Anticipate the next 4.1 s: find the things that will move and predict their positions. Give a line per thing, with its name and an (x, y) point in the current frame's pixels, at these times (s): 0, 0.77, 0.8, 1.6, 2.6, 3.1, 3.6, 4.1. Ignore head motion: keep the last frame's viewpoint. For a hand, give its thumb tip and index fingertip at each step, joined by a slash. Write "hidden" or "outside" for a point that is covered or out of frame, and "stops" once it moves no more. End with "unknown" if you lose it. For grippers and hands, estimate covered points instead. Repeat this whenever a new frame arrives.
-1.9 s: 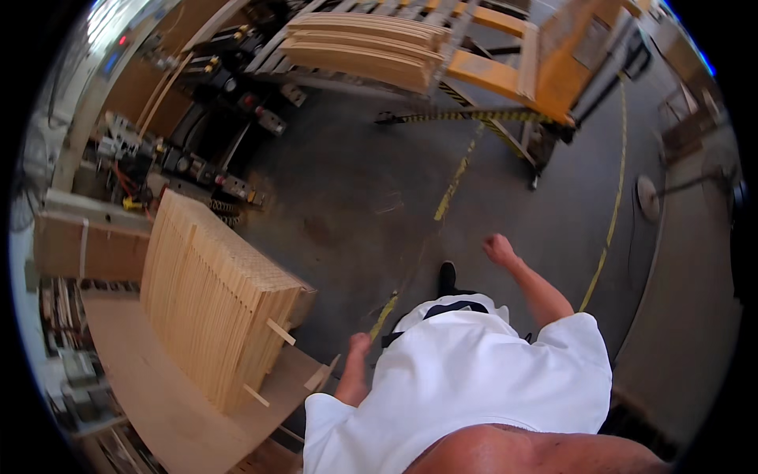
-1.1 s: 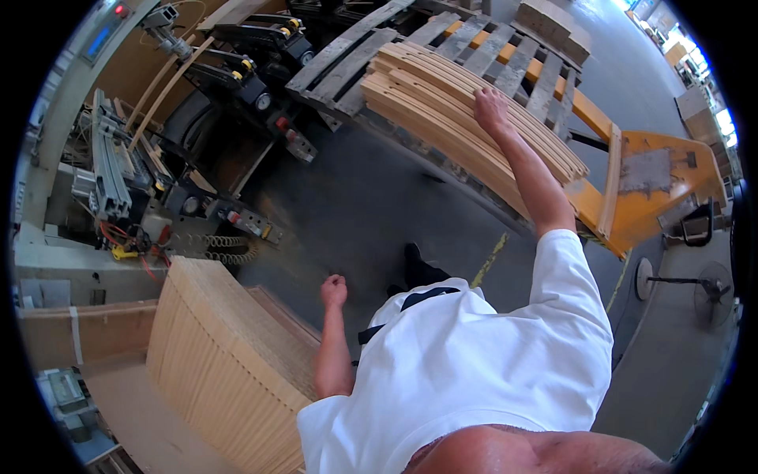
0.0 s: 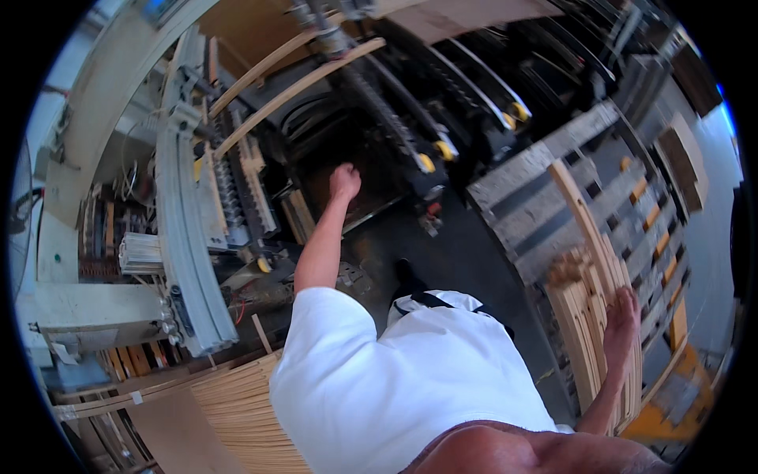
curved wooden slat: (294, 88) (294, 88) (294, 88) (271, 85) (310, 137) (328, 202) (325, 263) (341, 290)
curved wooden slat: (606, 267) (449, 35) (437, 34) (402, 20) (377, 76) (316, 67) (316, 76) (340, 76)
left hand: (356, 170)/(353, 170) (303, 103)/(289, 85) (301, 104)/(287, 86) (297, 108)/(283, 90) (343, 145)/(333, 138) (342, 234)/(330, 224) (339, 285)/(327, 277) (354, 305)/(345, 304)
right hand: (615, 311)/(621, 289) (439, 33)/(432, 26) (431, 29)/(425, 23) (394, 21)/(396, 18) (362, 82)/(358, 74) (295, 76)/(298, 71) (287, 82)/(289, 79) (310, 81)/(315, 79)

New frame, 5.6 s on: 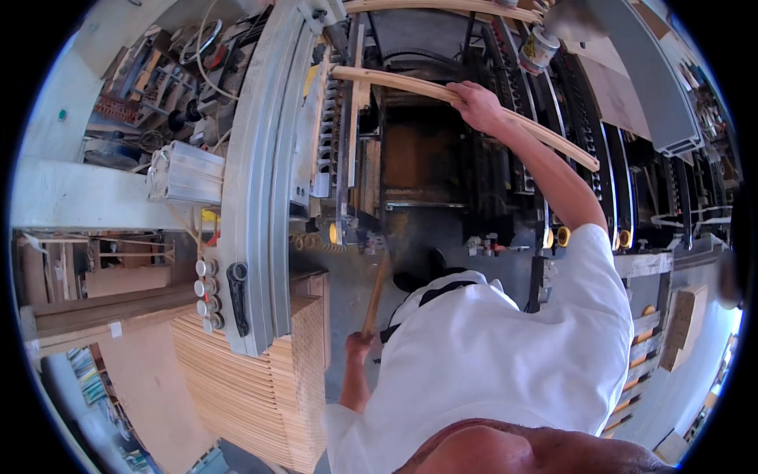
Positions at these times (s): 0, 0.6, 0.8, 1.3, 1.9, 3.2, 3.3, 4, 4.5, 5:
curved wooden slat: (370, 320) (381, 340) (382, 340) (381, 342) (314, 415) (241, 370) hidden hidden hidden hidden
curved wooden slat: (474, 104) (456, 61) (451, 61) (444, 60) (445, 56) (445, 56) (445, 56) (445, 56) (464, 63) (479, 173)
curved wooden slat: hidden hidden hidden hidden hidden hidden hidden (559, 441) (574, 439) (581, 198)
left hand: (374, 336)/(366, 336) (390, 352)/(385, 355) (391, 353)/(384, 356) (389, 355)/(385, 355) (347, 438)/(343, 432) (220, 373)/(217, 373) (210, 376)/(207, 375) (469, 286)/(471, 277) (462, 91)/(455, 65) (488, 184)/(487, 168)
right hand: (458, 102)/(452, 88) (445, 65)/(438, 55) (439, 65)/(432, 55) (435, 60)/(430, 52) (401, 81)/(402, 67) (464, 360)/(468, 350) (485, 370)/(489, 360) (556, 446)/(560, 444) (573, 445)/(583, 439) (595, 226)/(596, 202)

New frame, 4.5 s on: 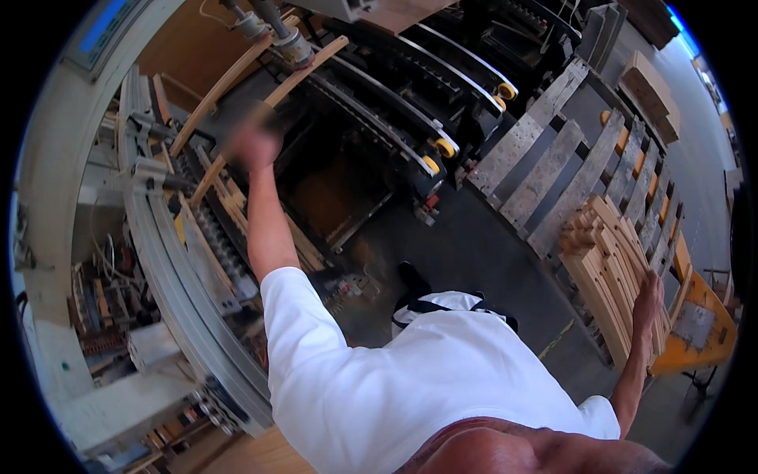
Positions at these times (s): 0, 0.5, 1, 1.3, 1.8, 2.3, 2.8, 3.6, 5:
curved wooden slat: (261, 113) (336, 173) (365, 304) (380, 370) (393, 392) (363, 460) outside outside hidden
curved wooden slat: (646, 275) (418, 105) (269, 121) (262, 110) (258, 112) (253, 122) (257, 116) stops
left hand: (275, 132)/(256, 121) (351, 173)/(339, 164) (382, 308)/(363, 296) (395, 376)/(379, 374) (407, 396)/(402, 397) (408, 464)/(410, 460) outside (400, 444)/(373, 455) (377, 202)/(361, 194)
right hand: (647, 282)/(650, 269) (445, 112)/(422, 95) (269, 129)/(258, 128) (260, 115)/(257, 112) (257, 116)/(253, 115) (232, 140)/(225, 126) (338, 285)/(330, 280) (446, 302)/(438, 294) (651, 288)/(656, 277)

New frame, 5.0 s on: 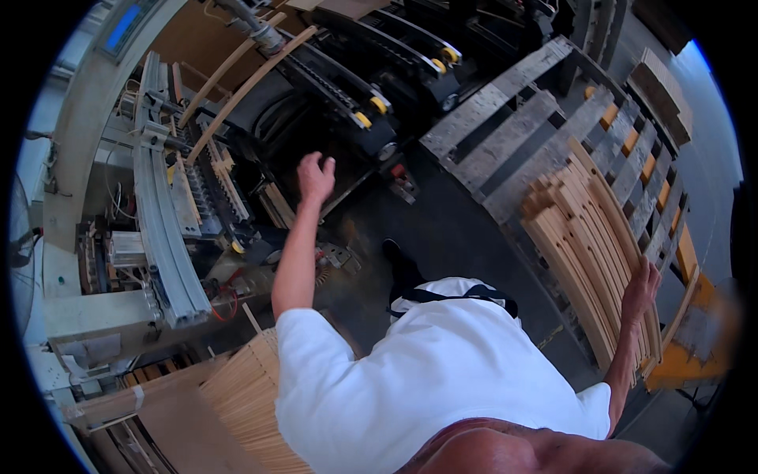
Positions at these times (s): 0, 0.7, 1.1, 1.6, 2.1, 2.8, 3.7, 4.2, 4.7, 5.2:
curved wooden slat: (243, 90) (257, 104) (302, 183) (295, 274) (326, 326) (322, 451) (288, 447) hidden hidden hidden
curved wooden slat: (634, 249) (392, 77) (281, 81) (257, 86) (254, 89) (247, 90) stops
curved wooden slat: hidden hidden hidden hidden hidden hidden hidden (642, 281) (640, 269) (534, 142)
left hand: (331, 159)/(320, 153) (272, 111)/(266, 104) (333, 186)/(326, 173) (318, 288)/(304, 283) (347, 328)/(339, 328) (340, 445)/(339, 442) (288, 452)/(284, 457) (362, 312)/(357, 303) (378, 224)/(374, 217) (267, 117)/(254, 109)
right hand: (638, 270)/(644, 255) (409, 79)/(392, 63) (282, 82)/(271, 81) (258, 85)/(255, 84) (254, 87)/(256, 85) (231, 169)/(226, 163) (373, 262)/(365, 253) (565, 231)/(567, 217) (639, 270)/(642, 264) (563, 181)/(562, 164)

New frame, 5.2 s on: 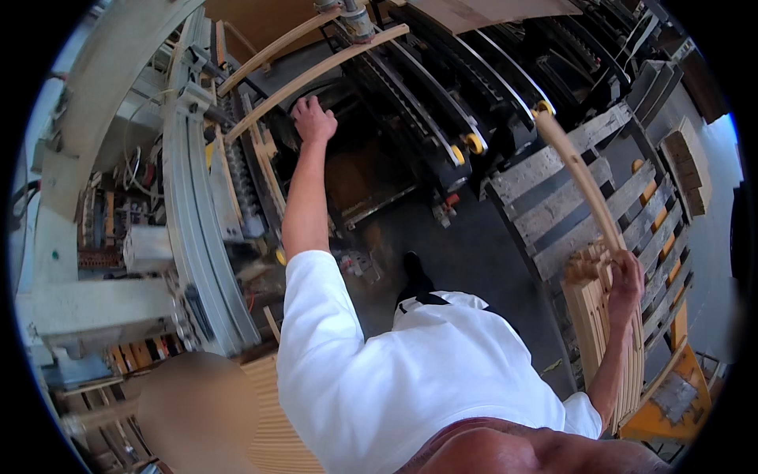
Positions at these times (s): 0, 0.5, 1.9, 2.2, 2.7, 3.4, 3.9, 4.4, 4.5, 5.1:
curved wooden slat: (310, 75) (331, 111) (364, 354) (385, 411) outside (303, 452) hidden hidden hidden hidden
curved wooden slat: (614, 237) (438, 94) (316, 70) (278, 87) (306, 77) stops
curved wooden slat: hidden hidden hidden hidden hidden hidden hidden (616, 356) (614, 356) (638, 327)
left hand: (327, 113)/(313, 99) (341, 112)/(336, 101) (372, 346)/(354, 341) (394, 403)/(379, 401) (349, 473)/(353, 469) (290, 453)/(299, 455) (317, 377)/(315, 368) (464, 266)/(463, 258) (475, 255)/(474, 248) (353, 109)/(343, 99)
right hand: (617, 265)/(621, 252) (475, 118)/(464, 104) (312, 72)/(307, 65) (299, 72)/(298, 58) (289, 182)/(285, 174) (401, 257)/(398, 247) (481, 288)/(478, 275) (614, 357)/(619, 354) (611, 367)/(616, 365) (634, 349)/(636, 344)

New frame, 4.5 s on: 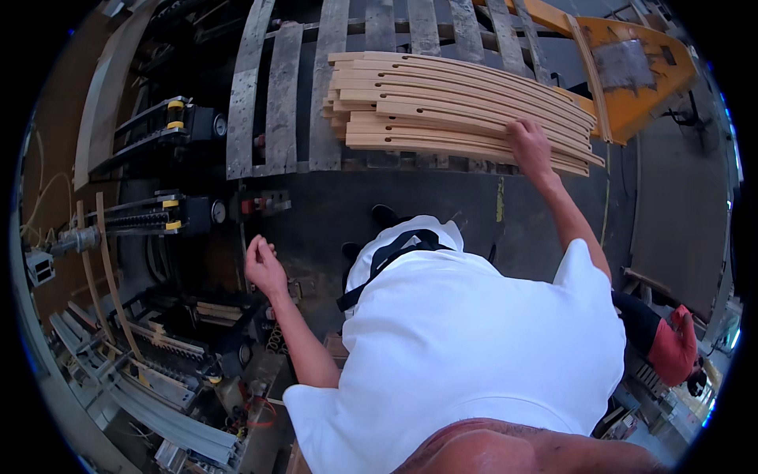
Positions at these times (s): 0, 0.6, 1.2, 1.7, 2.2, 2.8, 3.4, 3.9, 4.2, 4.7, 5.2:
curved wooden slat: (110, 281) (110, 281) (148, 283) (217, 324) (281, 361) (319, 366) (404, 444) (435, 439) (434, 442) hidden hidden
curved wooden slat: (495, 126) (472, 79) (152, 184) (123, 275) (113, 274) (115, 275) (113, 284) stops
left hand: (261, 241)/(260, 235) (139, 265)/(132, 267) (157, 269)/(151, 269) (224, 302)/(217, 300) (286, 353)/(282, 356) (327, 367)/(327, 370) (419, 433)/(418, 431) (427, 446)/(429, 443) (418, 451)/(420, 450) (383, 389)/(383, 388) (367, 286)/(357, 283)
right hand: (509, 135)/(510, 128) (483, 105)/(476, 99) (148, 187)/(140, 195) (130, 273)/(124, 282) (118, 273)/(115, 272) (118, 276)/(115, 275) (180, 353)/(176, 354) (283, 327)/(277, 329) (291, 304)/(284, 303) (329, 286)/(320, 286) (446, 119)/(442, 107)

